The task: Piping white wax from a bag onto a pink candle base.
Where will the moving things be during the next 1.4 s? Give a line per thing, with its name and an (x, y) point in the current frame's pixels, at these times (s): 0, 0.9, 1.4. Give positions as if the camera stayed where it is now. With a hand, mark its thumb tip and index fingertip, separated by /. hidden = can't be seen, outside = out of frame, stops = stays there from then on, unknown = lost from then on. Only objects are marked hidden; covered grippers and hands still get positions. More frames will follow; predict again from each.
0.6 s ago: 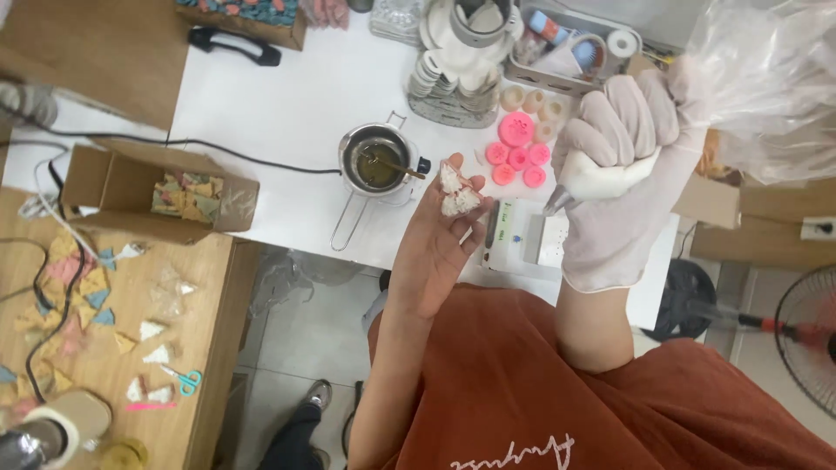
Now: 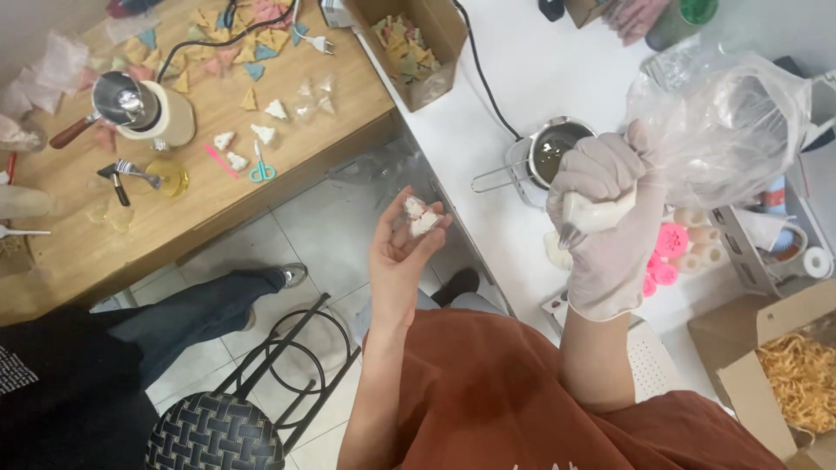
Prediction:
piping bag of white wax: (640, 170) (438, 105) (430, 110)
pink tree-shaped candle with white piping: (419, 217) (244, 199) (247, 190)
left hand: (439, 235)/(410, 189) (263, 204)/(228, 195) (268, 197)/(216, 192)
right hand: (648, 127)/(643, 188) (431, 76)/(440, 121) (422, 83)/(437, 127)

